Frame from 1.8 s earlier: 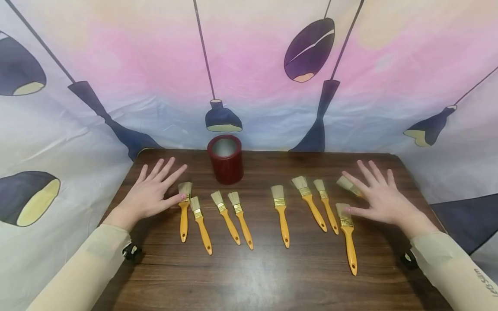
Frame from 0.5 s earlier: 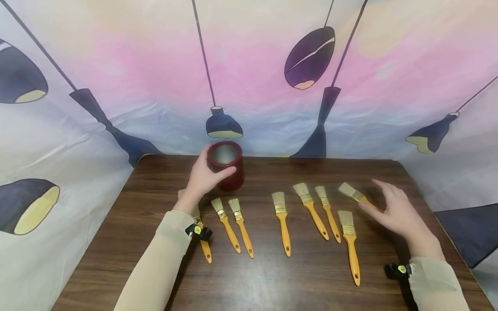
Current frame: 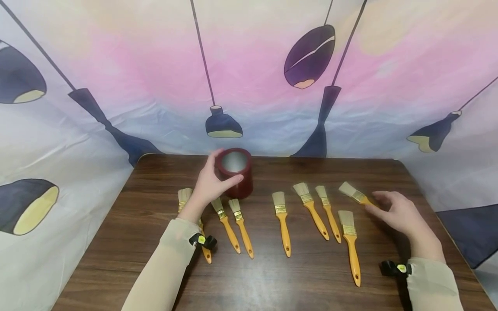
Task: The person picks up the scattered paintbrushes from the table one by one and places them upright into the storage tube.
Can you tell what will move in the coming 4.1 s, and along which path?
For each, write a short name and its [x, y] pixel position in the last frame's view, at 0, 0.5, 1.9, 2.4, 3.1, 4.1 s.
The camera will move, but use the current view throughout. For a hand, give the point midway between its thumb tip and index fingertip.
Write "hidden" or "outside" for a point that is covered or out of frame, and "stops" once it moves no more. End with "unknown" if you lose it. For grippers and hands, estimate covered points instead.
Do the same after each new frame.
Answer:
dark red storage tube: [235, 173] [250, 183] [262, 195] stops
yellow-handled paintbrush: [366, 202] [367, 202] [364, 195] [357, 177] [294, 152] [272, 178]
left hand: [225, 162] [241, 174] [254, 186] stops
right hand: [365, 201] [362, 205] [359, 197] [347, 181] [283, 157] [267, 185]

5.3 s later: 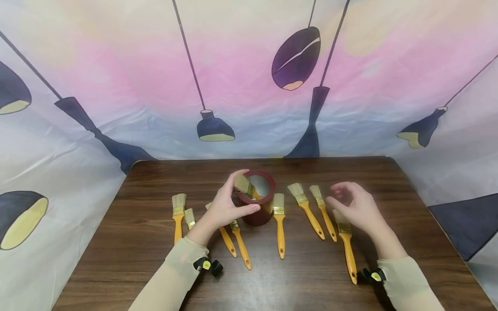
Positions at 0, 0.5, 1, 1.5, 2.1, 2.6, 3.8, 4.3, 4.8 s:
yellow-handled paintbrush: [348, 245] [348, 245] [353, 237] [350, 225] [350, 211] [327, 177] [253, 174] [256, 178] [253, 189]
right hand: [325, 195] [340, 231] [346, 232] [348, 224] [348, 210] [325, 176] [250, 174] [251, 181] [257, 178]

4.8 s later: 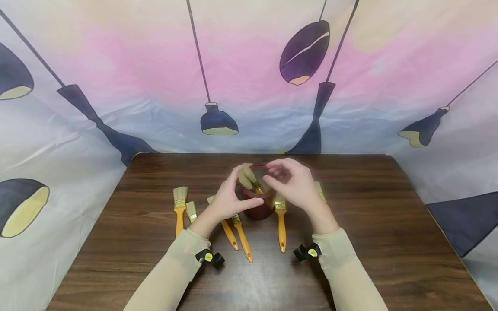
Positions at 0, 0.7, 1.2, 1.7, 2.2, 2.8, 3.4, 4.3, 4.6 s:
small yellow-handled paintbrush: [321, 196] [321, 196] [321, 196] [321, 196] [327, 207] [333, 201] [333, 201] [322, 180] [308, 165]
right hand: [260, 173] [294, 173] [316, 190] [320, 197] [319, 204] [324, 203] [324, 203] [316, 183] [301, 170]

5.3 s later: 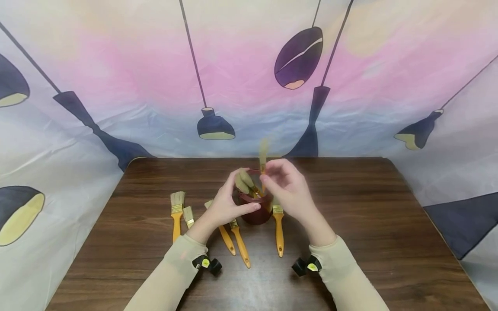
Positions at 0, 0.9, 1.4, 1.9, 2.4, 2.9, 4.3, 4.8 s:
small yellow-handled paintbrush: [263, 171] [255, 192] stops
right hand: [257, 175] [250, 194] [258, 189] [273, 184] [288, 187] [299, 199] [302, 208] [303, 207]

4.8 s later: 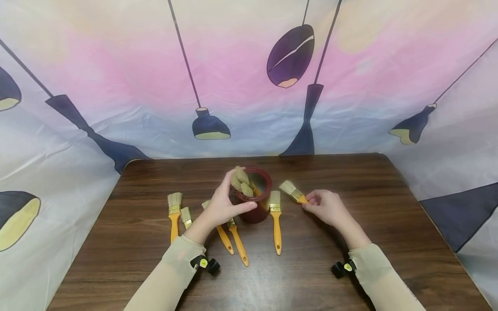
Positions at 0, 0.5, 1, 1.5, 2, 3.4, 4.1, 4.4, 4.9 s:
yellow-handled paintbrush: [306, 202] [305, 195] [305, 176] [273, 152] [238, 171] [251, 151] [250, 152] [244, 171] [249, 176]
right hand: [300, 204] [300, 198] [298, 179] [268, 158] [242, 170] [245, 155] [242, 154] [239, 171] [260, 173]

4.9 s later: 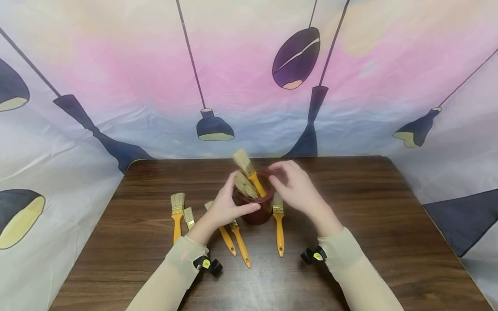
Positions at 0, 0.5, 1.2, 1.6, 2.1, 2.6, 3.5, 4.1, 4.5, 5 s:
yellow-handled paintbrush: [279, 224] [279, 224] [279, 224] [279, 224] [279, 224] [294, 215] [273, 161] [255, 184] [256, 188] [255, 184]
right hand: [263, 174] [252, 167] [250, 172] [277, 195] [273, 222] [287, 218] [267, 168] [251, 187] [252, 188] [253, 192]

